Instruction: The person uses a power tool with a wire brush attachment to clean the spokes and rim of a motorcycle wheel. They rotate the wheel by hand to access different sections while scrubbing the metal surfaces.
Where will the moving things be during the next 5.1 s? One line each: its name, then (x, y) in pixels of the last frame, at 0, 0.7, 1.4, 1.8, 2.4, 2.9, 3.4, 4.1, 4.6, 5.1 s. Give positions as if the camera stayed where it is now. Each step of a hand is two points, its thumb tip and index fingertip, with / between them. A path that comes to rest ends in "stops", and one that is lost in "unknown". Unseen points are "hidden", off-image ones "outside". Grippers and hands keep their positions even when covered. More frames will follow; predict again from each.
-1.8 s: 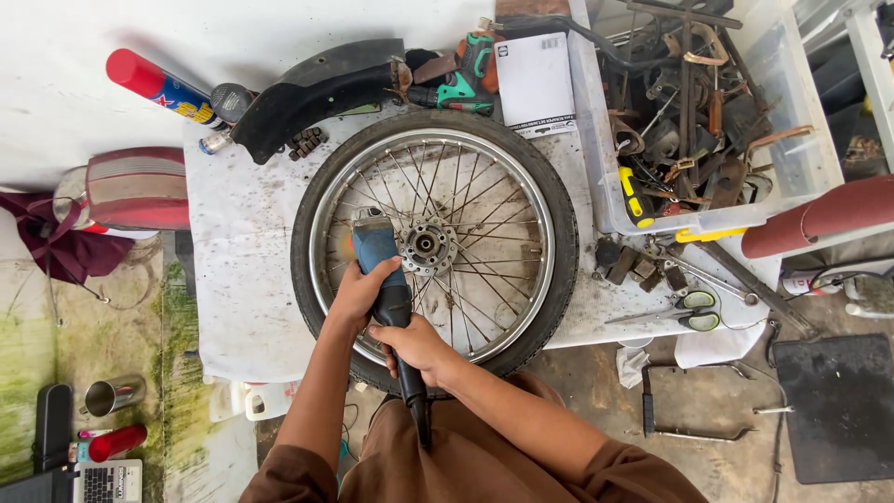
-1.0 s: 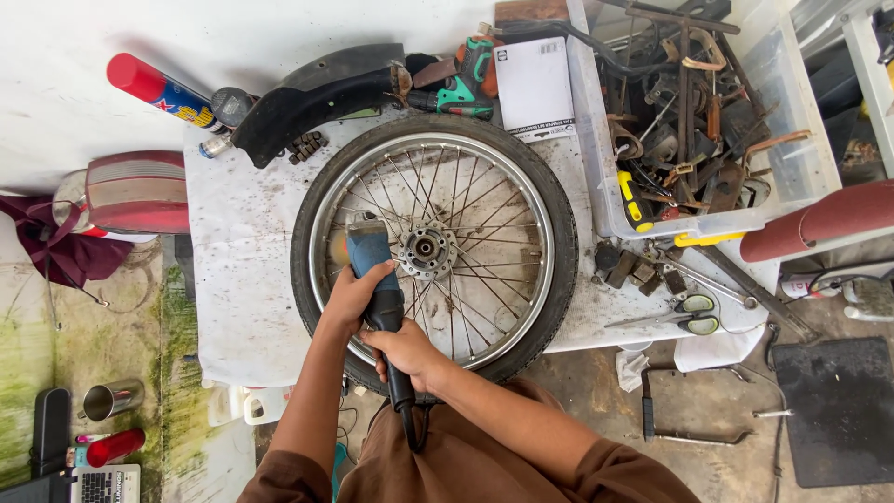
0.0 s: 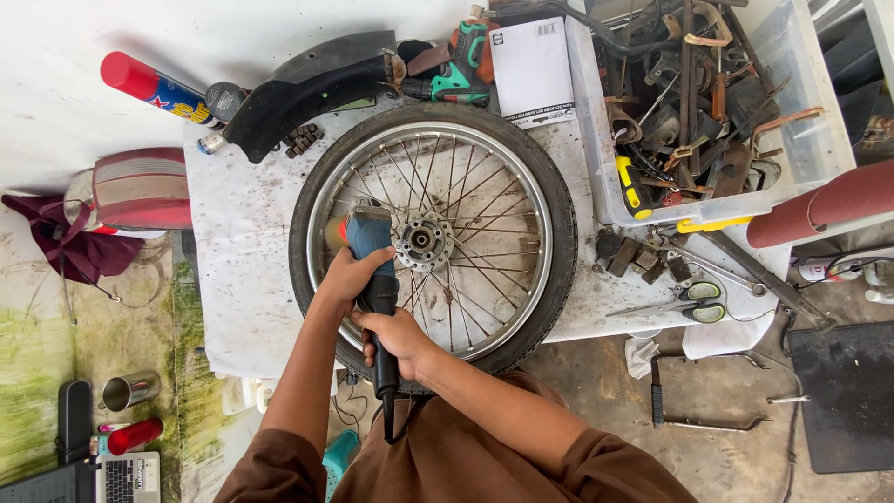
blue angle grinder with wire brush: (376, 274) (381, 271) (356, 292) (333, 304) (337, 301) (353, 299) (361, 283) (346, 285) (364, 276) (328, 282)
left hand: (402, 250)/(371, 258) (406, 254)/(374, 259) (359, 268)/(354, 273) (354, 296)/(337, 291) (358, 300)/(340, 277) (375, 294)/(358, 275) (385, 274)/(366, 262) (375, 278)/(353, 265) (394, 271)/(375, 255) (351, 272)/(339, 257)
right hand: (352, 317)/(360, 323) (357, 321)/(366, 326) (358, 352)/(376, 341) (340, 378)/(358, 360) (320, 367)/(336, 357) (320, 352)/(334, 351) (330, 331)/(342, 332) (323, 347)/(343, 339) (335, 328)/(351, 324) (311, 342)/(331, 329)

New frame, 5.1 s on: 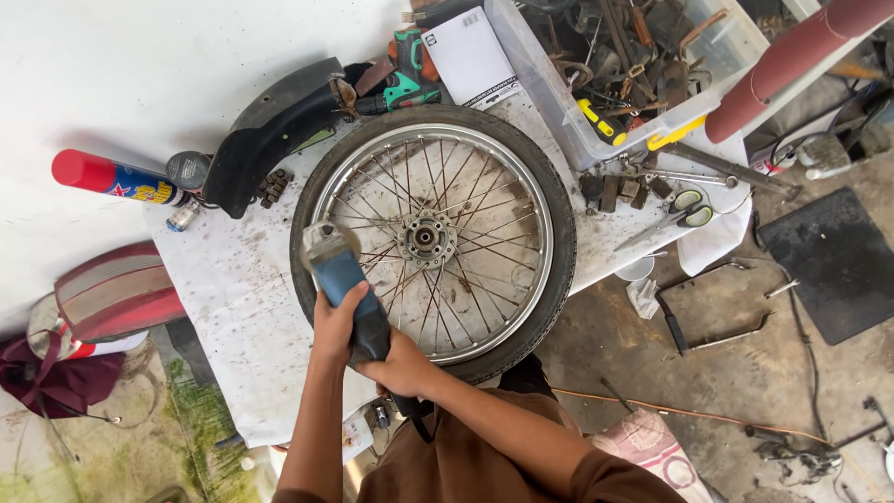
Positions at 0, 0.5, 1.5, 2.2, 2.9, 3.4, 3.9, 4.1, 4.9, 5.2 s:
blue angle grinder with wire brush: (352, 300) (334, 372) (362, 383) (450, 312) (433, 313) (420, 317) (408, 325) (417, 297) (404, 312) (387, 318)
left hand: (373, 280)/(352, 276) (338, 356)/(337, 349) (367, 366)/(356, 361) (458, 293)/(440, 301) (441, 299)/(427, 293) (419, 301)/(416, 295) (410, 315)/(398, 309) (407, 300)/(400, 285) (412, 314)/(385, 303) (397, 319)/(366, 309)
right hand: (356, 363)/(369, 345) (411, 388)/(411, 351) (512, 287)/(517, 273) (488, 367)/(470, 333) (474, 374)/(480, 356) (460, 376)/(466, 359) (448, 386)/(457, 368) (458, 355)/(465, 341) (429, 381)/(442, 371) (410, 386)/(420, 378)

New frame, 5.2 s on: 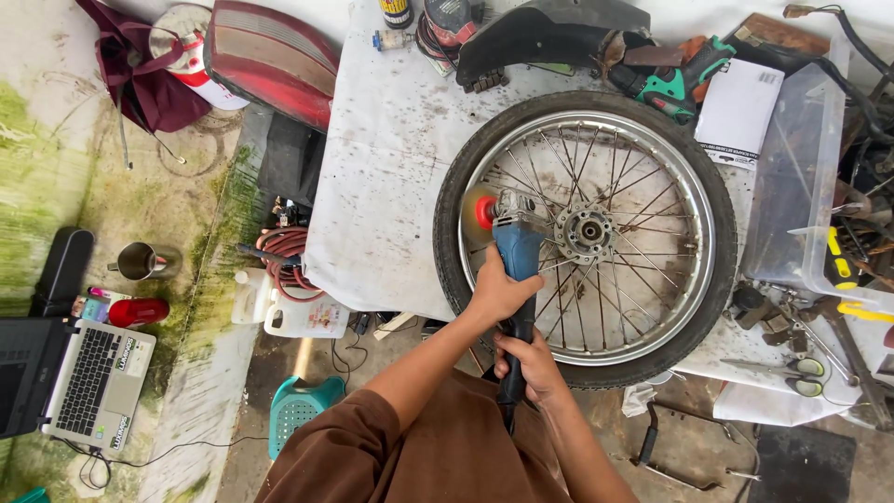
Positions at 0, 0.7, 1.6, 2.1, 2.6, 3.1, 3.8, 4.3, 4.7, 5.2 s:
blue angle grinder with wire brush: (518, 268) (502, 272) (622, 275) (703, 268) (547, 244) (488, 289) (480, 294) (525, 266) (588, 261) (555, 250)
spoked motorcycle wheel: (587, 233) (587, 233) (587, 233) (585, 238) (608, 233) (565, 238) (597, 221) (621, 200) stops
left hand: (541, 278)/(499, 245) (528, 280)/(484, 248) (577, 292)/(530, 258) (503, 195)/(469, 178) (581, 237)/(555, 232) (517, 293)/(504, 279) (510, 295)/(497, 282) (561, 272)/(530, 255) (635, 266)/(598, 258) (594, 245)/(554, 237)
right hand: (492, 336)/(502, 335) (474, 335)/(477, 336) (606, 368)/(597, 332) (662, 353)/(658, 322) (554, 326)/(557, 290) (573, 163)/(595, 177) (610, 144)/(631, 147) (593, 290)/(580, 263) (570, 338)/(582, 344) (543, 321)/(553, 332)

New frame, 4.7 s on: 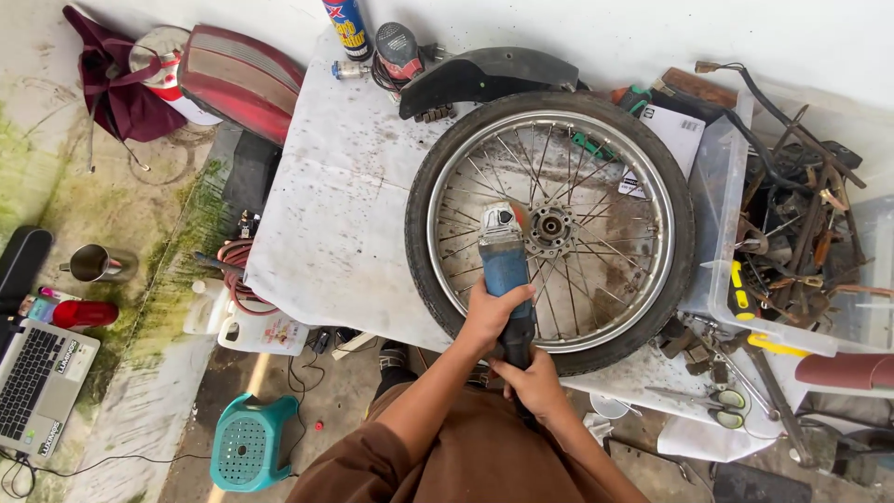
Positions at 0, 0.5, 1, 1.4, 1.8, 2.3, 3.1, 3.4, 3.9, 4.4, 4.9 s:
blue angle grinder with wire brush: (508, 285) (477, 272) (470, 266) (469, 263) (474, 263) (472, 271) (482, 235) (483, 234) (480, 233) (482, 239) (482, 256)
left hand: (545, 290)/(518, 282) (502, 267)/(481, 261) (496, 252)/(482, 256) (495, 252)/(482, 256) (501, 255)/(486, 255) (499, 257)/(483, 261) (502, 212)/(500, 234) (500, 211)/(496, 233) (500, 210)/(495, 232) (499, 213)/(485, 237) (505, 239)/(490, 251)
right hand: (490, 359)/(503, 366) (464, 341)/(475, 352) (457, 328)/(470, 340) (460, 331)/(473, 340) (465, 333)/(477, 342) (465, 338)/(478, 348) (483, 293)/(503, 302) (482, 289)/(501, 298) (484, 290)/(500, 298) (486, 309)/(500, 317) (489, 328)/(498, 333)

